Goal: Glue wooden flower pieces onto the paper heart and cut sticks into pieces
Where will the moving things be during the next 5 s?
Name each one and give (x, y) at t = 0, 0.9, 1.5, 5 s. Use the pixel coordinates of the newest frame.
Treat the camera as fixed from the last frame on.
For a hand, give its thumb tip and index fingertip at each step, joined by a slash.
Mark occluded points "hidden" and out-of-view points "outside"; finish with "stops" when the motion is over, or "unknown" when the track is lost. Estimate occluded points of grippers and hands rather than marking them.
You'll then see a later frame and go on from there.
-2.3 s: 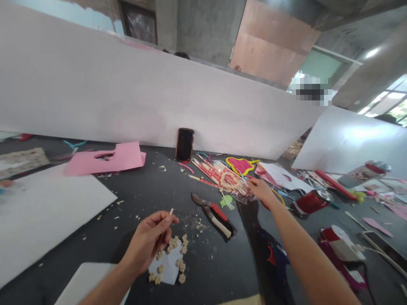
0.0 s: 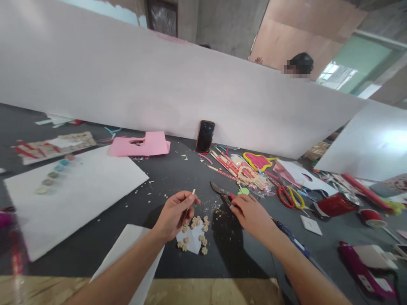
wooden flower heart on a stick: (249, 178) (249, 178) (249, 178) (281, 163)
left hand: (196, 194)/(195, 200) (202, 194)/(201, 203) (201, 195)/(201, 204) (202, 199)/(201, 206)
right hand: (234, 207)/(233, 205) (279, 186)/(281, 183) (265, 182)/(266, 179) (312, 161)/(309, 158)

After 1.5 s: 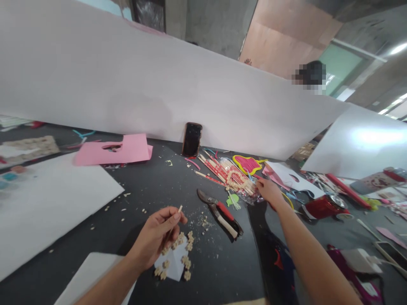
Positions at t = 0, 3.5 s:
wooden flower heart on a stick: (238, 179) (270, 168)
right hand: (255, 187)/(256, 183) (301, 166)/(297, 163)

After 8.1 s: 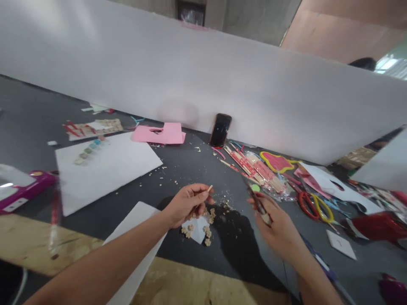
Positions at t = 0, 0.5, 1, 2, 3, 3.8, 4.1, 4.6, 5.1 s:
short wooden stick: (209, 189) (210, 189) (211, 195) (212, 199) stops
pruning shears with red and cream handles: (258, 204) (239, 206) (236, 208) (235, 209) (233, 212) stops
left hand: (211, 191)/(212, 193) (211, 191)/(213, 192) (215, 197)/(216, 200) (213, 198)/(214, 210) (215, 202)/(214, 208) (214, 203)/(211, 216) (215, 205)/(214, 207) (213, 203)/(211, 213) (212, 202)/(208, 217)
right hand: (255, 215)/(250, 205) (257, 227)/(243, 214) (254, 227)/(240, 214) (251, 227)/(239, 216) (245, 226)/(237, 206) (243, 225)/(237, 202) (245, 226)/(239, 204) (243, 226)/(237, 200) (245, 232)/(236, 209)

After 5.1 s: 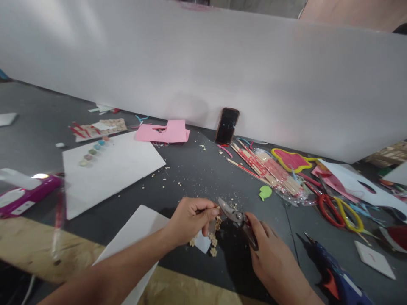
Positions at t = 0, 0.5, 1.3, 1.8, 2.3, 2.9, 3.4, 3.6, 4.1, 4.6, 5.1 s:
left hand: (218, 210)/(213, 226) (219, 212)/(217, 215) (220, 215)/(218, 221) (219, 211)/(216, 225) (220, 211)/(215, 224) (218, 211)/(216, 227) (217, 210)/(209, 228) (217, 210)/(208, 229) (221, 211)/(221, 226) (217, 210)/(214, 223) (217, 209)/(214, 224)
right hand: (256, 243)/(245, 214) (254, 237)/(245, 207) (256, 244)/(243, 214) (257, 239)/(245, 206) (260, 243)/(245, 211) (254, 237)/(243, 207) (256, 244)/(243, 215) (256, 247)/(241, 216) (259, 244)/(244, 209) (258, 242)/(246, 213) (253, 239)/(242, 215)

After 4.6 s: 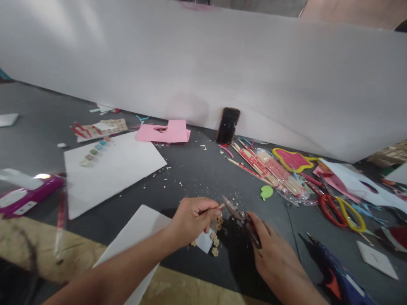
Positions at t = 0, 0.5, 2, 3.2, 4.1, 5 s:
left hand: (219, 210)/(216, 223) (219, 209)/(216, 224) (221, 208)/(220, 224) (219, 212)/(215, 229) (219, 208)/(207, 229) (219, 206)/(219, 221)
right hand: (260, 242)/(248, 213) (255, 239)/(244, 215) (258, 239)/(247, 208) (257, 238)/(247, 206) (258, 236)/(248, 205) (251, 237)/(242, 215)

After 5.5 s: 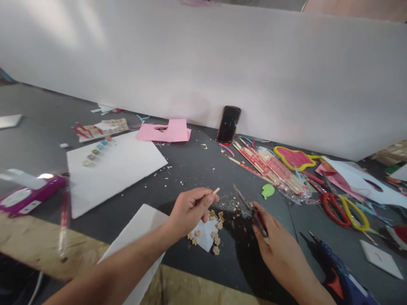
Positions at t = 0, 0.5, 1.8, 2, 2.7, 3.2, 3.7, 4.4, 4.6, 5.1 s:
short wooden stick: (215, 192) (219, 195) (220, 210) stops
pruning shears with red and cream handles: (253, 213) (246, 217) (246, 222) (246, 224) (245, 218) stops
left hand: (214, 196)/(218, 203) (219, 197)/(223, 205) (222, 210)/(221, 225) (221, 210)/(222, 226) (221, 210)/(221, 222) (223, 209)/(217, 226) (225, 211)/(220, 223) (224, 212)/(221, 217) (223, 211)/(220, 219) (223, 213)/(216, 227)
right hand: (257, 223)/(254, 204) (258, 234)/(248, 203) (245, 231)/(250, 216) (252, 234)/(252, 226) (251, 228)/(253, 207) (254, 234)/(250, 222) (252, 230)/(251, 209) (253, 234)/(249, 220) (251, 230)/(251, 212) (250, 229)/(250, 208)

